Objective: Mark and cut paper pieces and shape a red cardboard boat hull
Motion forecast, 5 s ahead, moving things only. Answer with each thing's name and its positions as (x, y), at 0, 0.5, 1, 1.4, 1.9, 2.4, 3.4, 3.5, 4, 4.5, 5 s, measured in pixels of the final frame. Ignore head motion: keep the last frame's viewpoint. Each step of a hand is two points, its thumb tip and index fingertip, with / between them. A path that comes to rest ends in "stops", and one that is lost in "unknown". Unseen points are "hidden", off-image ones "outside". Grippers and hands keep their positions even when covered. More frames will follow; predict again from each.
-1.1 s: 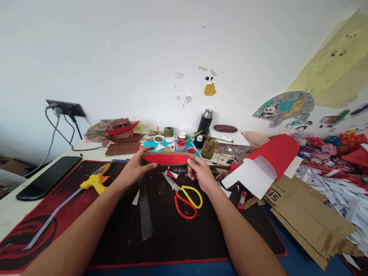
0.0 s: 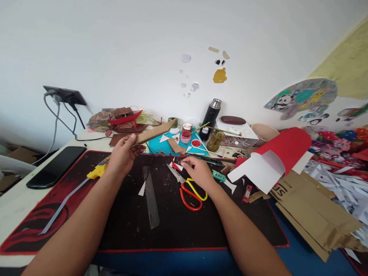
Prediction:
red cardboard boat hull: (152, 133) (158, 137) (167, 143) (166, 144) (166, 144) (167, 146) (167, 152) (168, 154) (164, 152) (164, 153) (163, 156)
red and yellow scissors: (187, 188) (187, 188) (187, 188) (187, 188) (184, 188) (212, 195) (226, 193) stops
red paper triangle with white back: (178, 167) (177, 165) (184, 165) (187, 165) (188, 166) (188, 166) (185, 168) (185, 170) (185, 176) stops
left hand: (138, 133)/(134, 137) (142, 136)/(140, 138) (150, 141)/(147, 139) (152, 142)/(148, 141) (152, 142)/(149, 141) (154, 143)/(150, 142) (158, 148)/(153, 145) (159, 151)/(154, 146) (158, 149)/(151, 144) (159, 150)/(152, 145) (157, 158)/(152, 149)
right hand: (181, 162)/(181, 164) (177, 168)/(177, 165) (187, 168)/(187, 167) (188, 170)/(189, 170) (178, 182)/(183, 180) (208, 190)/(212, 190) (192, 169)/(192, 168) (189, 170)/(190, 169) (187, 176)/(187, 176) (192, 173)/(190, 173) (192, 173)/(190, 173)

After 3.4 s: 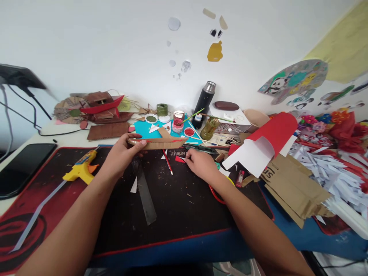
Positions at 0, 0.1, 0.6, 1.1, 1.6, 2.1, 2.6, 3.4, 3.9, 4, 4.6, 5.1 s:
red cardboard boat hull: (159, 143) (161, 145) (157, 143) (156, 145) (156, 147) (157, 146) (166, 146) (157, 145) stops
red paper triangle with white back: (180, 159) (180, 161) (181, 168) (181, 170) (181, 170) (180, 170) (178, 165) (175, 170) (179, 170) (181, 176) (183, 180) (184, 177)
left hand: (149, 140)/(143, 137) (150, 144)/(144, 138) (149, 142)/(141, 136) (151, 143)/(142, 137) (149, 151)/(142, 141) (146, 145)/(139, 139) (165, 153)/(163, 149) (177, 169)/(173, 171) (177, 170)/(174, 173) (179, 175)/(177, 179) (182, 178)/(180, 182) (183, 176)/(180, 179)
right hand: (187, 159)/(187, 158) (185, 160)/(185, 160) (182, 167)/(182, 167) (188, 164)/(186, 164) (188, 164)/(185, 164) (185, 173)/(185, 169) (180, 168)/(182, 167) (177, 171)/(179, 170) (183, 166)/(182, 167) (189, 165)/(189, 166) (222, 139)/(221, 142) (214, 139)/(214, 142)

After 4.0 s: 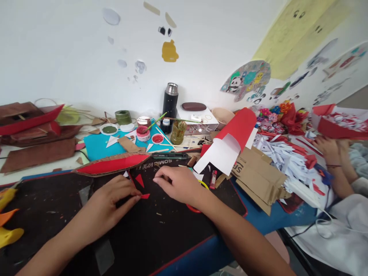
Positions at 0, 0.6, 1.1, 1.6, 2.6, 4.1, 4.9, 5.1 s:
blue mechanical pencil: hidden hidden hidden hidden hidden (168, 173) (146, 176) (104, 149)
red paper triangle with white back: (144, 196) (149, 199) (148, 197) (148, 196) (148, 199) (136, 206) stops
left hand: (141, 197)/(141, 200) (146, 198)/(146, 202) (146, 196)/(145, 200) (147, 194)/(145, 201) (147, 197)/(145, 203) (143, 195)/(148, 190) (128, 182)/(132, 180) (99, 166)/(103, 166)
right hand: (154, 180)/(155, 181) (192, 142)/(192, 144) (185, 143)/(186, 146) (182, 146)/(183, 148) (180, 148)/(182, 148) (170, 180)/(172, 180) (153, 181)/(156, 182) (152, 202)/(151, 194)

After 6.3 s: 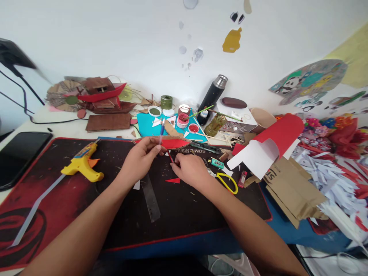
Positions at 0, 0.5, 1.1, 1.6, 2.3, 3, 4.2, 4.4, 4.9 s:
red pencil: (171, 157) (183, 162) (185, 169) (187, 167) (200, 160) (206, 161) (208, 163) stops
blue mechanical pencil: (162, 133) (163, 133) (183, 154) (180, 148) (163, 139) (167, 146) (178, 166) (179, 166) (177, 171)
left hand: (164, 145)/(162, 144) (165, 144)/(163, 144) (173, 158)/(174, 157) (174, 154)/(172, 153) (171, 146)/(166, 144) (176, 155)/(170, 156) (181, 175)/(180, 176) (180, 176)/(182, 176) (180, 178)/(181, 179)
right hand: (172, 164)/(177, 165) (190, 174)/(194, 178) (193, 171)/(196, 176) (193, 172)/(184, 163) (204, 148)/(197, 160) (209, 149)/(201, 159) (208, 149)/(201, 162) (208, 149)/(201, 163) (206, 152)/(200, 166)

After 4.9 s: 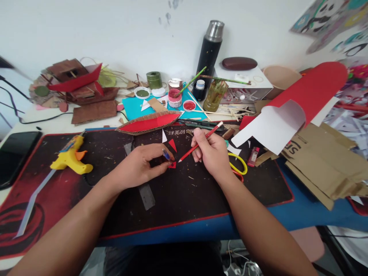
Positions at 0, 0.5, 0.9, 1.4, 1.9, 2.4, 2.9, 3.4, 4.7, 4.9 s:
red pencil: (200, 143) (201, 151) (199, 154) (198, 153) (197, 152) (198, 151) (198, 151) (198, 151) stops
blue mechanical pencil: (166, 155) (169, 168) (161, 172) (170, 186) (170, 187) (172, 188) (172, 189) (172, 188) (170, 179) (167, 176)
left hand: (171, 163)/(172, 164) (170, 168)/(177, 167) (166, 171)/(172, 165) (167, 175)/(175, 167) (165, 172)/(174, 166) (167, 173)/(174, 167) (167, 175)/(174, 168) (167, 173)/(174, 167) (168, 167)/(175, 163) (167, 167)/(174, 163)
right hand: (194, 126)/(193, 146) (197, 140)/(188, 152) (187, 149)/(187, 158) (185, 149)/(184, 156) stops

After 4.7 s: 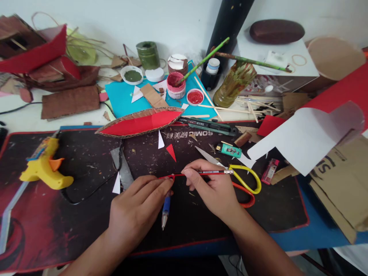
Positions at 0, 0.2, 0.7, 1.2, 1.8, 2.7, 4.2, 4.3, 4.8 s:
red pencil: (202, 173) (203, 173) (209, 186) (206, 196) (204, 197) (208, 194) (213, 196) stops
blue mechanical pencil: (166, 208) (162, 200) (162, 187) (159, 187) (159, 186) (149, 181) (169, 171) (170, 171) (158, 156)
left hand: (164, 189)/(173, 183) (164, 186)/(172, 181) (168, 188)/(170, 182) (168, 188)/(170, 180) (168, 186)/(170, 179) (164, 183)/(167, 179) (163, 179)/(162, 176) (163, 180)/(162, 179) (165, 178)/(168, 173)
right hand: (184, 168)/(182, 177) (186, 168)/(182, 173) (191, 181)/(187, 184) (190, 189)/(182, 188) (188, 189)/(180, 190) (192, 187)/(183, 185) (196, 188)/(186, 187) stops

